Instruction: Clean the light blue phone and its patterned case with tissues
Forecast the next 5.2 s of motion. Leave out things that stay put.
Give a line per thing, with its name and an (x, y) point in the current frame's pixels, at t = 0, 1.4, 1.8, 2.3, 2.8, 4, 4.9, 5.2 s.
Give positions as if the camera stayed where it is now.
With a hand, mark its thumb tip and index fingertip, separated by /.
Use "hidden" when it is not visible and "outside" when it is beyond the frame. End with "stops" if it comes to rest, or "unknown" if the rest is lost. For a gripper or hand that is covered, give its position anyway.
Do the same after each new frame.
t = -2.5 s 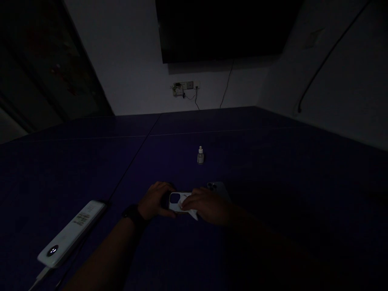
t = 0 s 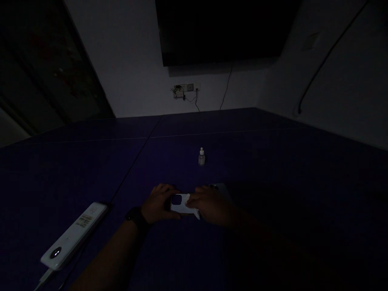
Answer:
white tissue: (194, 210) (189, 209) (192, 209) (189, 207) (192, 209) (193, 202) (192, 202) (186, 202)
right hand: (195, 210)/(185, 209) (193, 209)/(184, 208) (195, 207)/(188, 208) (194, 208)/(186, 208) (196, 208)/(191, 209) (198, 204)/(193, 206) (192, 202)/(191, 206) (191, 205)/(186, 204)

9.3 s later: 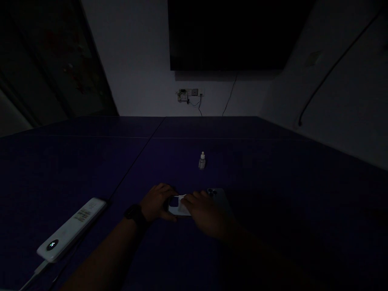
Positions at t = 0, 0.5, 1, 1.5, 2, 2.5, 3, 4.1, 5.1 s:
white tissue: (182, 204) (184, 203) (188, 203) (188, 205) (188, 206) (192, 211) (187, 213) (182, 202) (182, 203)
right hand: (190, 210)/(184, 207) (191, 208)/(186, 208) (192, 208)/(189, 209) (190, 206)/(188, 208) (191, 206)/(190, 211) (193, 207)/(192, 212) (187, 210)/(186, 213) (189, 208)/(181, 206) (188, 208)/(182, 208)

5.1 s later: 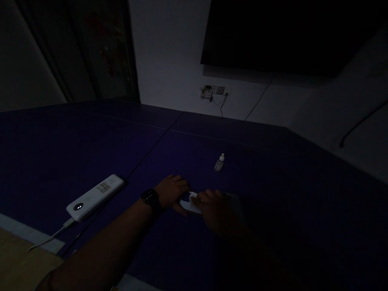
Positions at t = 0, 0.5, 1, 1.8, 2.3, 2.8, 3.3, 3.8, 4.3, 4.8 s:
white tissue: (193, 199) (195, 198) (195, 199) (201, 200) (195, 200) (193, 199) (194, 197) (233, 190) (210, 202) (206, 207)
left hand: (189, 215)/(190, 194) (190, 214)/(189, 193) (189, 216)/(190, 193) (191, 214)/(191, 193) (190, 214)/(190, 193) (188, 219)/(190, 193) (189, 217)/(191, 193) (185, 218)/(189, 192) (195, 220)/(195, 195) (195, 220)/(195, 195)
right hand: (200, 205)/(193, 203) (200, 204)/(194, 202) (203, 210)/(194, 205) (207, 208)/(198, 205) (204, 209)/(194, 204) (200, 205)/(192, 200) (203, 207)/(193, 202) (236, 194)/(231, 193) (219, 216)/(203, 208) (212, 218)/(200, 208)

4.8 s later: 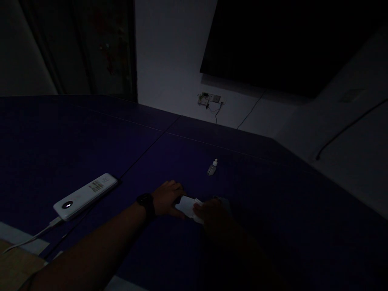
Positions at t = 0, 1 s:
white tissue: (198, 209) (206, 203)
right hand: (203, 220)/(191, 211) (208, 213)/(202, 213)

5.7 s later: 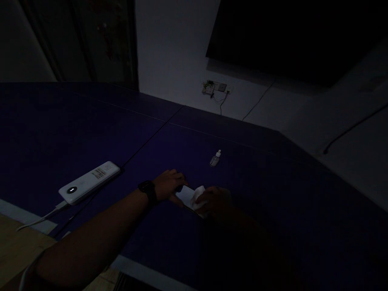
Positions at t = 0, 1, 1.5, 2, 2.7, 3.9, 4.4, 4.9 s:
light-colored phone case: (191, 200) (192, 199) (191, 199) (186, 197) (186, 196) (183, 197) (186, 197) (188, 198)
white tissue: (198, 198) (202, 201) (200, 201) (197, 203) (193, 205) (179, 195) (192, 203) (196, 191)

